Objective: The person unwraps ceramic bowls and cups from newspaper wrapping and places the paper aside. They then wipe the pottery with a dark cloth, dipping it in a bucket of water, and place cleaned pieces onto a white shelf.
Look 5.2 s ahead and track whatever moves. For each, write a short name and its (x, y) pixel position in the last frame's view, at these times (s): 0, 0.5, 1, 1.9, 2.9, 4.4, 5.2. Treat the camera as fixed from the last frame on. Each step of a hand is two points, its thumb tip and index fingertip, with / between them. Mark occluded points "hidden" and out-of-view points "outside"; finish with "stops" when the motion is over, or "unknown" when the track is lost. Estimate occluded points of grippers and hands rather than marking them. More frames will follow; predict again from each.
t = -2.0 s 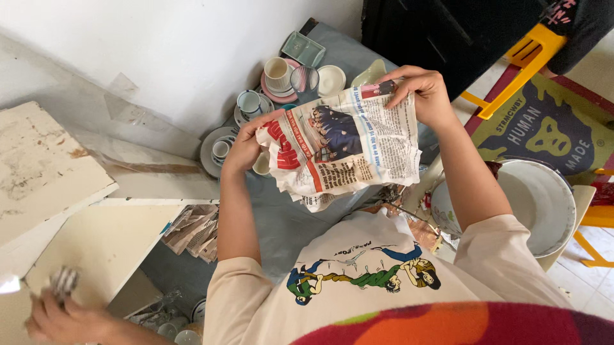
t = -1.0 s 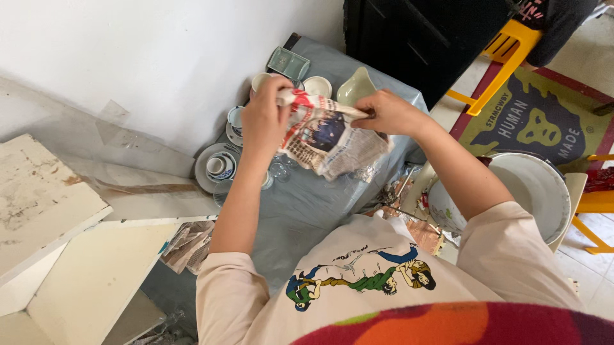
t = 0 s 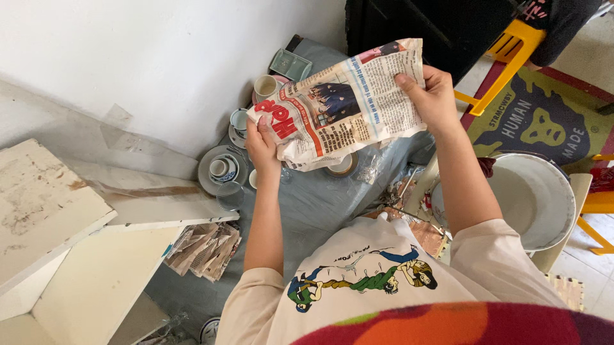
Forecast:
newspaper sheet with red masthead: (338, 105) (353, 80) (324, 119) (327, 148) (319, 141) (326, 154) (299, 177)
left hand: (263, 119)/(263, 113) (302, 149)/(295, 138) (298, 140)/(299, 134) (293, 125)/(287, 112) (264, 119)/(256, 120) (308, 151)/(296, 140) (254, 169)/(256, 172)
right hand: (404, 75)/(401, 73) (359, 121)/(365, 100) (351, 127)/(350, 114) (380, 143)/(354, 137) (352, 131)/(352, 125) (347, 163)/(324, 125) (301, 185)/(299, 177)

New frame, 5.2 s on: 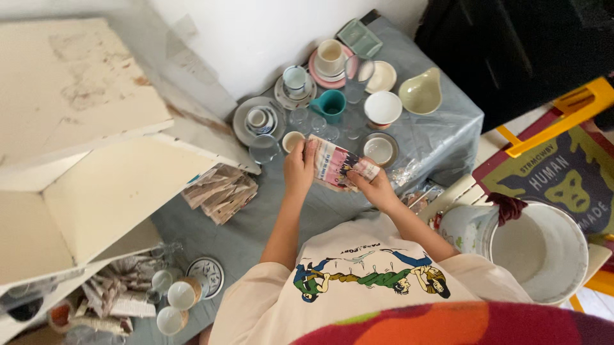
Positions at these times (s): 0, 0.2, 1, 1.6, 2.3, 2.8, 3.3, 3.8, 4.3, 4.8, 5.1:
newspaper sheet with red masthead: (341, 165) (318, 178) (185, 202) (196, 197) (211, 199) (211, 203) (211, 203) hidden hidden hidden hidden
dark maroon cloth: (507, 206) (507, 206) (507, 206) (507, 206) (507, 206) (507, 206) (507, 206) (507, 206) (498, 208) (481, 206) (477, 207)
left hand: (311, 143)/(309, 146) (248, 172)/(249, 168) (173, 183)/(165, 174) (169, 160)/(162, 154) (191, 174)/(184, 169) (223, 199)/(200, 192) (308, 208)/(295, 198) (459, 218)/(461, 219) (529, 242)/(527, 240) (505, 239)/(514, 229) (497, 248)/(497, 240)
right hand: (351, 176)/(351, 167) (329, 189)/(326, 180) (164, 195)/(157, 186) (172, 204)/(165, 175) (231, 222)/(223, 208) (369, 186)/(384, 176) (367, 179)/(379, 176) (530, 252)/(540, 249) (560, 222)/(595, 222) (524, 220)/(535, 222) (518, 232)/(520, 232)

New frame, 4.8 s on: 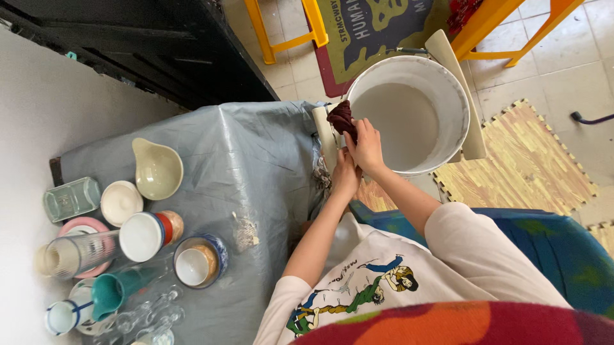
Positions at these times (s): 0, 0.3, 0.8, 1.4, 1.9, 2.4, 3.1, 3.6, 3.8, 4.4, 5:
dark maroon cloth: (342, 119) (344, 119) (397, 129) (405, 122) (398, 115) (404, 120) (393, 120) (403, 120) (399, 129) (395, 121) (401, 128)
left hand: (363, 160)/(354, 143) (380, 161)/(369, 155) (410, 158)/(407, 148) (439, 173)/(425, 144) (428, 136)/(430, 127) (426, 140)/(437, 146) (427, 144)/(406, 135) (429, 138)/(428, 136) (460, 149)/(459, 141) (430, 149)/(425, 148) (435, 147)/(428, 141)
right hand: (342, 130)/(350, 118) (365, 132)/(366, 128) (419, 147)/(420, 128) (455, 148)/(453, 138) (471, 134)/(449, 132) (464, 119)/(442, 125) (419, 131)/(420, 129) (457, 103)/(443, 122) (436, 135)/(442, 134) (432, 129)/(437, 133) (483, 123)/(469, 146)

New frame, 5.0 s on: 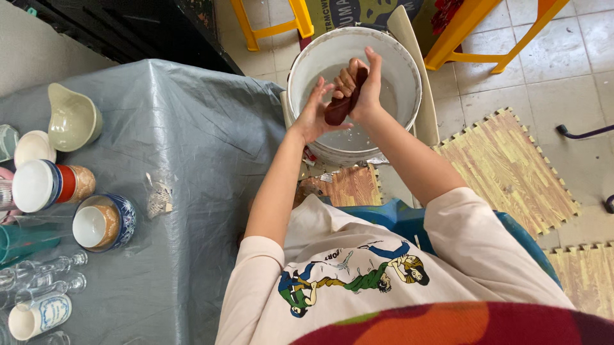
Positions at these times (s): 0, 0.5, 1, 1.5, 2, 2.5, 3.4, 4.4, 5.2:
dark maroon cloth: (344, 98) (345, 91) (349, 94) (336, 97) (297, 112) (326, 89) (362, 87) (418, 47) (412, 47)
small orange patterned bowl: (95, 225) (95, 225) (95, 225) (95, 225) (95, 225) (95, 225) (37, 228) (317, 120) (349, 93)
left hand: (320, 79)/(334, 86) (359, 103)/(350, 103) (346, 102)/(333, 89) (310, 87)/(306, 86) (297, 61)/(287, 60) (143, 160)/(128, 159) (62, 241)/(49, 234) (338, 132)/(338, 112) (352, 80)/(355, 78)
right hand: (369, 46)/(360, 79) (334, 68)/(337, 79) (360, 60)/(355, 71) (360, 95)/(364, 70) (305, 114)/(299, 81) (324, 24)/(324, 24) (399, 43)/(381, 27) (456, 50)/(452, 21) (456, 38)/(452, 10)

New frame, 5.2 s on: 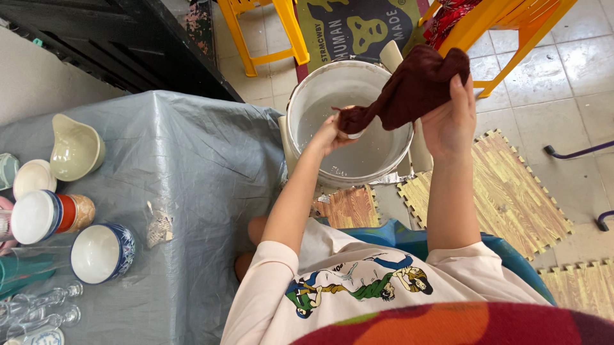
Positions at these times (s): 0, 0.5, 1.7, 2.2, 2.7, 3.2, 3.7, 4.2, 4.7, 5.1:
dark maroon cloth: (414, 88) (420, 74) (354, 126) (365, 134) (369, 110) (379, 100) (361, 144) (351, 133) (346, 110) (342, 110)
small orange patterned bowl: (350, 125) (337, 118) (340, 128) (352, 131) (343, 128) (340, 141) (345, 140) (328, 131) (338, 130) (330, 114)
left hand: (353, 112)/(356, 110) (354, 125)/(320, 96) (348, 132)/(344, 105) (362, 143)/(351, 109) (348, 117)/(346, 108) (344, 123)/(343, 116) (359, 151)/(344, 117) (323, 128)/(325, 112) (351, 137)/(332, 114) (324, 119)/(316, 112)
right hand: (457, 81)/(452, 55) (470, 73)/(449, 40) (329, 134)/(336, 118) (364, 111)/(351, 112) (341, 128)/(337, 126) (340, 137)/(341, 136) (356, 114)/(340, 121) (367, 130)/(360, 124) (348, 124)/(342, 100) (342, 110)/(346, 88)

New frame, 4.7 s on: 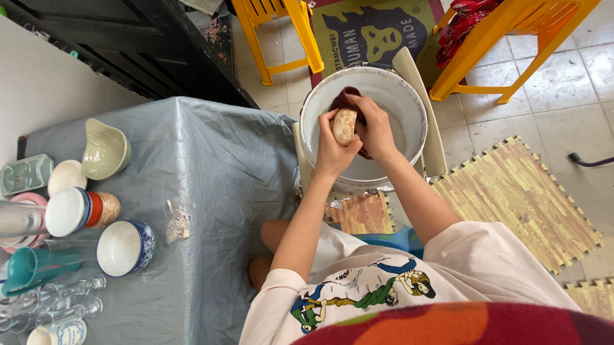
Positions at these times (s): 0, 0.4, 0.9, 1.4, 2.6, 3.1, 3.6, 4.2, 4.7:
dark maroon cloth: (353, 107) (349, 108) (355, 121) (357, 126) (362, 132) (361, 127) (361, 124) (356, 126) (356, 121)
small orange patterned bowl: (344, 127) (338, 112) (341, 123) (342, 120) (349, 120) (348, 119) (344, 120) (340, 118) (340, 117)
left hand: (358, 134)/(339, 112) (332, 118)/(325, 111) (336, 122)/(325, 125) (334, 123)/(329, 136) (342, 125)/(339, 135) (342, 128)/(337, 136) (337, 131)/(331, 137) (333, 126)/(332, 133) (330, 122)/(334, 131)
right hand: (355, 121)/(349, 98) (349, 108)/(353, 86) (351, 116)/(359, 106) (352, 116)/(362, 111) (357, 123)/(364, 111) (357, 118)/(365, 105) (356, 119)/(363, 106) (353, 120)/(358, 104) (352, 120)/(362, 101)

